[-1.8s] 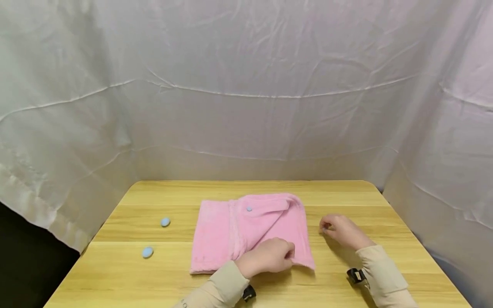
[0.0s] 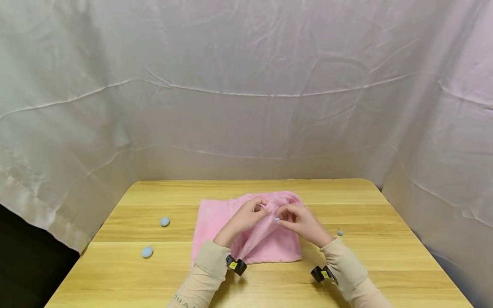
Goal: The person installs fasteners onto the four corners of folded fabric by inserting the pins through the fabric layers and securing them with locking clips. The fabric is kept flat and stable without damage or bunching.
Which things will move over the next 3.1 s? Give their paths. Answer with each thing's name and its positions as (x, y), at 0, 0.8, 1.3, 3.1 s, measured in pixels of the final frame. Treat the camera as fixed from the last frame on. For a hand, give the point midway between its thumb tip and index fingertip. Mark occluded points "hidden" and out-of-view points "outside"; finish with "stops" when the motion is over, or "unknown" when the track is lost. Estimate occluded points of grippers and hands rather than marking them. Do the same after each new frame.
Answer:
left hand: (271, 209) (277, 216) (250, 222) unknown

